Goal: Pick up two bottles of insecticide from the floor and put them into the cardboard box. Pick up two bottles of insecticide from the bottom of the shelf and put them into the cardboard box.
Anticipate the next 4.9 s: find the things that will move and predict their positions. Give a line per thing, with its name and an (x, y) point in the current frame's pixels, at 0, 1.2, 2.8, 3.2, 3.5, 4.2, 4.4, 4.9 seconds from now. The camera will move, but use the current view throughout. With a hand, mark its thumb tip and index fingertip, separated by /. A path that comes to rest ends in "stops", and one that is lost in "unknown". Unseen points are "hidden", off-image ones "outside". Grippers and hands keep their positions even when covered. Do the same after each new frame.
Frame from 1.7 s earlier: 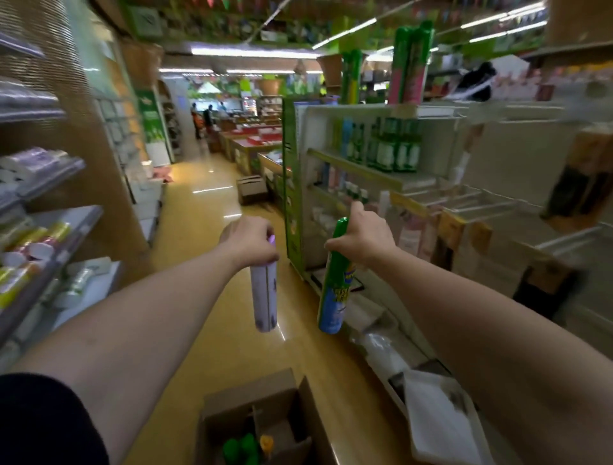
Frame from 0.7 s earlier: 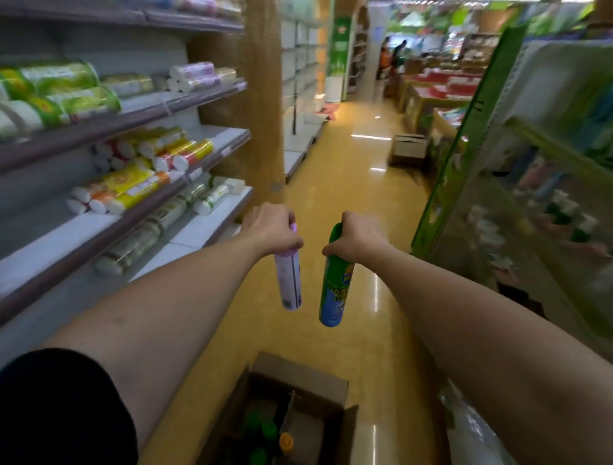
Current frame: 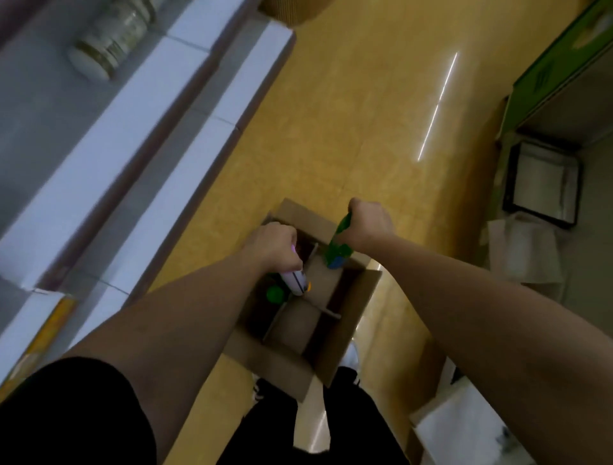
lavender spray can: (294, 276) (302, 277) hidden hidden (316, 267) (306, 266) (306, 266) hidden
green and blue spray can: (339, 245) (314, 304) hidden hidden (290, 312) (289, 303) (289, 303) hidden
left hand: (299, 265)/(292, 252) (303, 284)/(294, 274) (311, 272)/(314, 268) (312, 275)/(314, 269) (312, 276)/(318, 261) (282, 256)/(282, 233) (276, 233)/(273, 205) outside
right hand: (338, 238)/(352, 220) (313, 316)/(327, 301) (295, 314)/(297, 304) (292, 316)/(291, 306) (291, 319)/(295, 293) (306, 286)/(312, 260) (306, 249)/(315, 221) outside

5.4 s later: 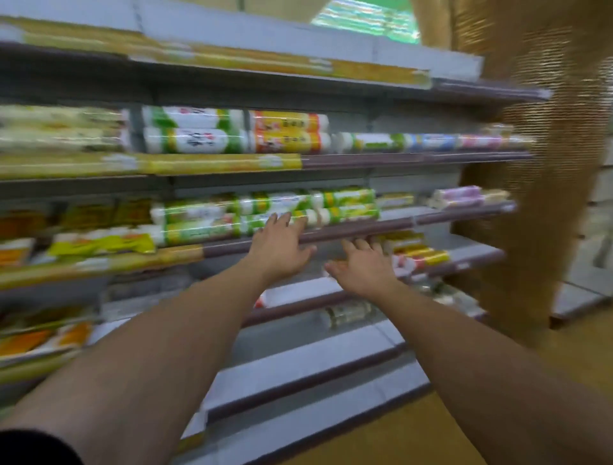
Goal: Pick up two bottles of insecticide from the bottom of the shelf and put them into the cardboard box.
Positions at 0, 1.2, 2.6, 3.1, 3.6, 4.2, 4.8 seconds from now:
left hand: (314, 245)/(302, 215) outside unknown
right hand: (326, 263)/(344, 239) outside unknown

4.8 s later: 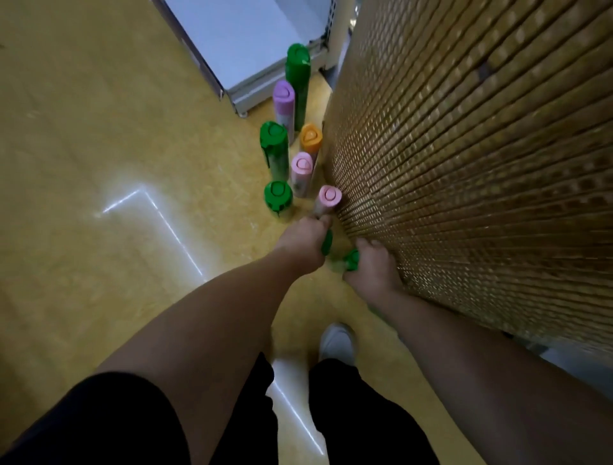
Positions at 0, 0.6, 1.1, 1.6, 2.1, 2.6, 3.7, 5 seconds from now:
green and pink spray can: (351, 260) outside hidden hidden hidden hidden hidden hidden

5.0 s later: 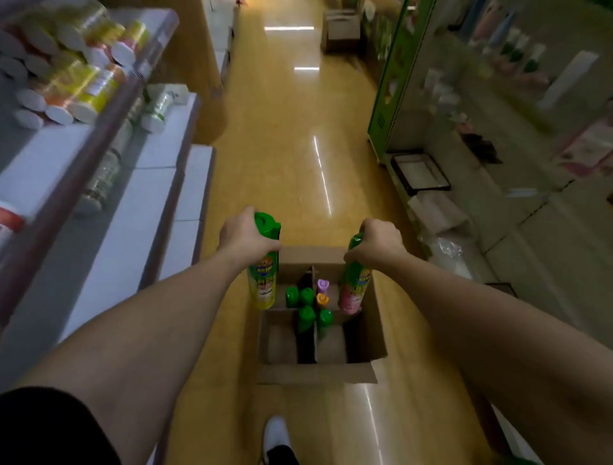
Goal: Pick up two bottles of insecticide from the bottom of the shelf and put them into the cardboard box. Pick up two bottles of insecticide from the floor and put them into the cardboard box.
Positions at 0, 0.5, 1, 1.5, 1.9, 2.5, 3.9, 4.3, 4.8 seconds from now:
green and yellow spray can: (264, 263) (284, 258) (279, 280) (283, 299) (290, 311) (297, 319) (307, 328) stops
green and pink spray can: (355, 275) (328, 251) (288, 254) (273, 280) (274, 294) stops
left hand: (284, 243)/(256, 213) (295, 257)/(274, 239) (288, 290)/(273, 276) (290, 307)/(278, 294) (296, 319)/(285, 305) (304, 326)/(292, 312) (319, 339)/(296, 324) (303, 309)/(284, 302) (303, 220)/(275, 209)
right hand: (343, 256)/(361, 238) (322, 241)/(332, 228) (285, 251)/(293, 239) (272, 286)/(271, 272) (277, 298)/(275, 289) (280, 288)/(284, 282) (302, 293)/(306, 296) (303, 285)/(309, 282) (317, 221)/(327, 206)

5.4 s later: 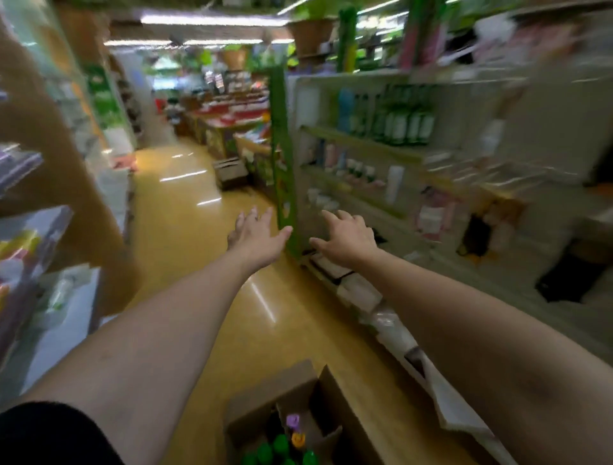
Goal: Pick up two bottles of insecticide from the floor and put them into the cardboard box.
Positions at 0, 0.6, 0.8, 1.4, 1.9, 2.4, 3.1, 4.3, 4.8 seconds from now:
left hand: (289, 224)/(266, 205) outside unknown
right hand: (310, 236)/(323, 207) outside unknown

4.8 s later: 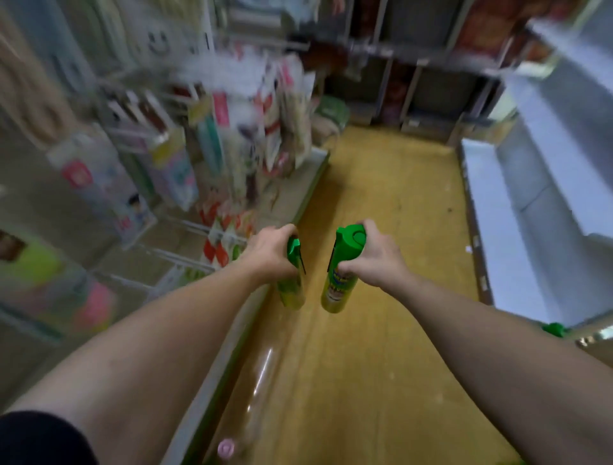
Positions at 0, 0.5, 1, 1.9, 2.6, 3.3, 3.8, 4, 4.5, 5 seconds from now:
green and yellow spray can: (291, 273) (292, 141) hidden hidden hidden hidden hidden hidden hidden hidden
green and yellow spray can: (342, 268) (455, 87) hidden hidden hidden hidden hidden hidden hidden hidden
left hand: (301, 274)/(298, 239) (344, 101)/outside unknown
right hand: (336, 267)/(356, 227) outside unknown

